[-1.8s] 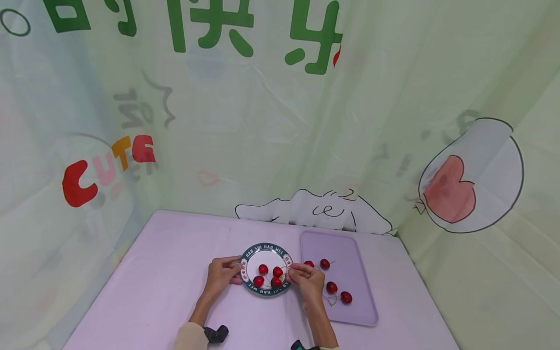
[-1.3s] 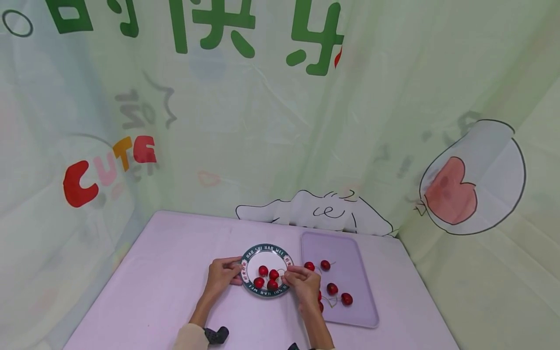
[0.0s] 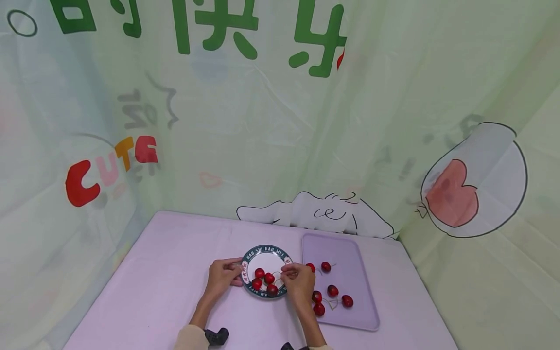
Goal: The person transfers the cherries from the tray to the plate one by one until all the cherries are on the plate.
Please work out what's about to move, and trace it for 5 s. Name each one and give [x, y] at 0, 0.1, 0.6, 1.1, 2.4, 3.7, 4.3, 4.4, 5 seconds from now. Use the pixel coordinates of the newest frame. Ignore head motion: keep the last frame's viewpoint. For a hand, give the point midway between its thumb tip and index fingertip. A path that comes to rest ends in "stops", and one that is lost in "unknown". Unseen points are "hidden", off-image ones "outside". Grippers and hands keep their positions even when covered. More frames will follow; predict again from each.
right hand: [296, 271] [295, 271] [296, 272] [296, 273] [311, 267] [335, 275] [343, 281] [344, 282] [346, 289]

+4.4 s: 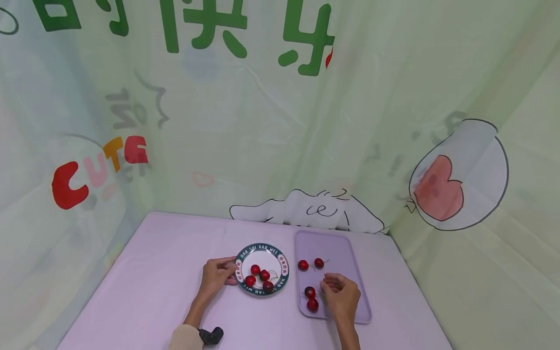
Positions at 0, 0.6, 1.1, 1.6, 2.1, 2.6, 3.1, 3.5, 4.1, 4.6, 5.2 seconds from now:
right hand: [336, 278] [339, 284] [338, 291] [336, 299] [337, 301] [337, 298] [341, 290] [342, 285] [344, 282] [342, 280] [341, 278]

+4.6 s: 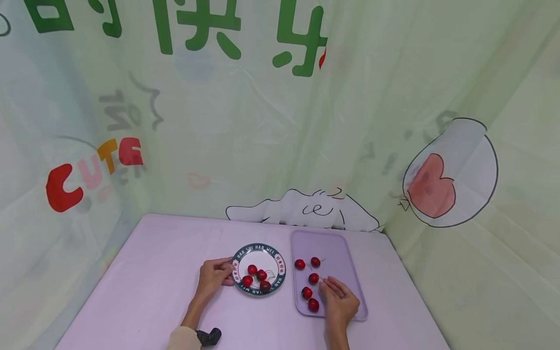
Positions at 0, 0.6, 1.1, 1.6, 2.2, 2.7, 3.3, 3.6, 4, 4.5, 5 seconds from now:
pair of red cherries: [311, 286] [310, 285] [310, 281] [308, 278] [304, 275] [299, 273] [287, 271] [285, 271] [282, 272] [276, 273] [272, 274]
right hand: [338, 278] [337, 276] [337, 273] [336, 271] [332, 269] [327, 267] [315, 263] [312, 263] [310, 262] [304, 262] [298, 263]

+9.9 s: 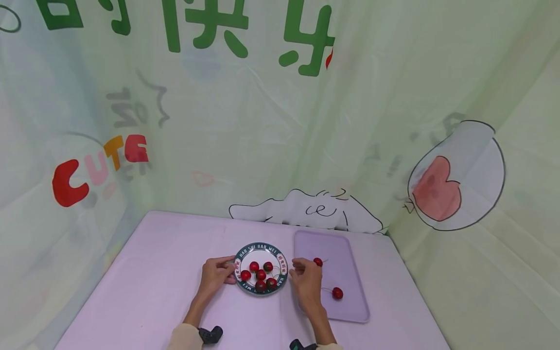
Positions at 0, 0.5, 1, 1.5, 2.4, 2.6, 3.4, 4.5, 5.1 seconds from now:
single red cherry: [315, 305] [315, 305] [315, 305] [315, 305] [315, 305] [315, 305] [313, 306] [311, 297] [308, 287]
right hand: [304, 264] [311, 265] [317, 267] [319, 271] [316, 282] [316, 284] [317, 287] [326, 278] [329, 273]

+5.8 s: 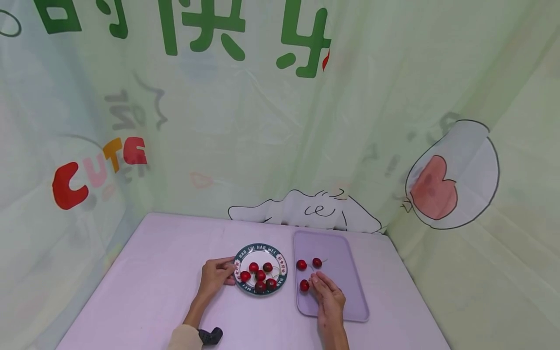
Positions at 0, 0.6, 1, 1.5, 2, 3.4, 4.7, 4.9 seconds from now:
single red cherry: [304, 286] [302, 285] [300, 283] [294, 281] [292, 280] [284, 271] [281, 265] [279, 265]
right hand: [327, 272] [326, 272] [324, 272] [318, 267] [317, 266] [309, 258] [306, 254] [305, 253]

